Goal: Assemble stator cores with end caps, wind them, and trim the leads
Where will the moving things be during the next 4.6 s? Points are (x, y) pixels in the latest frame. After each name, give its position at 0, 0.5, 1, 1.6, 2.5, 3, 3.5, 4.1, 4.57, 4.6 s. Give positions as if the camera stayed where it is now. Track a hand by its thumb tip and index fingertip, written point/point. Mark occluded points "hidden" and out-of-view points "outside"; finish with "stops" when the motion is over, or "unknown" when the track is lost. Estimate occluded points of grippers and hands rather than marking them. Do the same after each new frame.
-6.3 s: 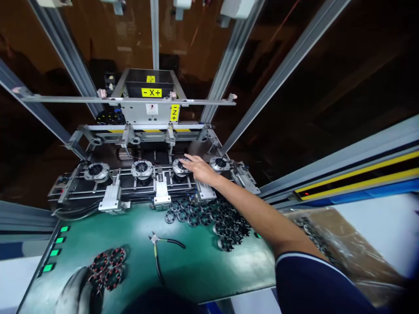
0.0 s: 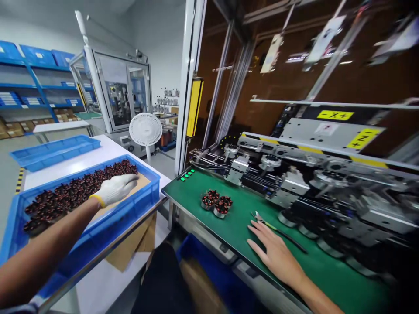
copper-wound stator: (208, 202) (208, 202) (208, 202) (208, 202) (205, 206) (195, 202) hidden hidden hidden hidden
copper-wound stator: (221, 210) (221, 210) (221, 210) (224, 211) (224, 209) (223, 209) (214, 195) (215, 205) (209, 206) (208, 206)
copper-wound stator: (225, 202) (225, 202) (225, 202) (225, 202) (225, 202) (225, 202) (246, 211) (267, 216) stops
left hand: (137, 186)/(139, 184) (144, 168)/(145, 171) (180, 182)/(183, 171) (196, 202)/(195, 201) (200, 211)/(200, 209) (196, 202)/(195, 197) (212, 203)/(210, 204) (213, 209)/(212, 202) (210, 210)/(206, 205) (209, 210)/(205, 205)
right hand: (247, 241)/(247, 228) (249, 241)/(247, 228) (238, 233)/(240, 217) (220, 214)/(219, 206) (200, 216)/(203, 218) (221, 215)/(222, 208) (235, 215)/(231, 210) (210, 211)/(212, 217) (220, 230)/(216, 226) (221, 230)/(217, 227)

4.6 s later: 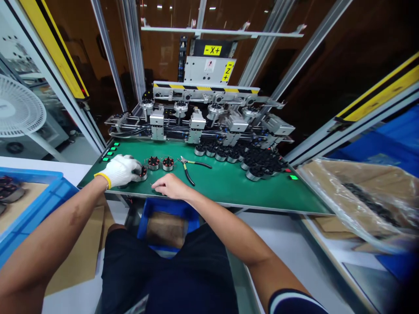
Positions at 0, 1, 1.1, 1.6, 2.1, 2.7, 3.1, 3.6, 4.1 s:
cutting pliers with green-black handles: (187, 164) (187, 164) (187, 164) (187, 164) (187, 164) (187, 164) (187, 164) (186, 169) (191, 210)
copper-wound stator: (154, 162) (149, 171) (150, 171) (150, 171) (148, 172) stops
copper-wound stator: (168, 163) (168, 163) (168, 163) (168, 163) (168, 163) (171, 164) (168, 165) (151, 201) (119, 234)
left hand: (141, 178)/(138, 174) (149, 175)/(148, 173) stops
right hand: (156, 189)/(152, 188) (149, 169)/(150, 170) (149, 169)/(150, 171) (154, 178)/(157, 180) (175, 162)/(176, 164) (173, 171)/(176, 173) (195, 173)/(195, 167) (191, 174)/(188, 165) (203, 230)/(189, 208)

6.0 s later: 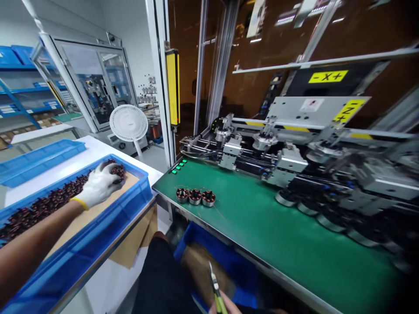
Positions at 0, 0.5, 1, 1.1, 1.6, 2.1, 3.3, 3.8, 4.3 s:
cutting pliers with green-black handles: hidden hidden (219, 309) outside outside (240, 313) hidden hidden (220, 296)
copper-wound stator: (183, 194) (183, 194) (183, 194) (183, 194) (175, 198) (188, 251) (114, 182) (115, 170) hidden
copper-wound stator: (116, 173) (126, 173) (128, 174) (128, 174) (128, 174) (128, 174) (128, 174) (128, 174) hidden
left hand: (122, 182)/(121, 182) (133, 177)/(128, 177) (158, 186)/(162, 181) (170, 198)/(178, 192) (178, 204)/(174, 204) (194, 259)/(184, 252) (120, 187)/(118, 189) (129, 181)/(121, 174) (134, 177)/(126, 175)

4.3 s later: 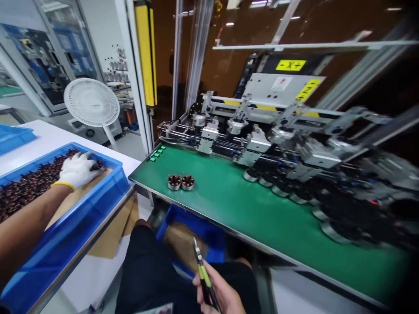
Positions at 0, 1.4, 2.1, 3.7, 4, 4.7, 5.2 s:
cutting pliers with green-black handles: (203, 273) (213, 287) (211, 289) hidden hidden (209, 275) (225, 291)
copper-wound stator: (174, 182) (169, 235) (168, 237) (65, 183) (72, 172) hidden hidden
left hand: (105, 169)/(95, 168) (179, 242)/(173, 234) (176, 242)/(170, 235) (83, 189)/(77, 192) (92, 177)/(78, 164) (117, 161)/(104, 147) (188, 191)/(187, 186)
right hand: (202, 306)/(196, 262) outside/(216, 273) outside/(216, 275) unknown

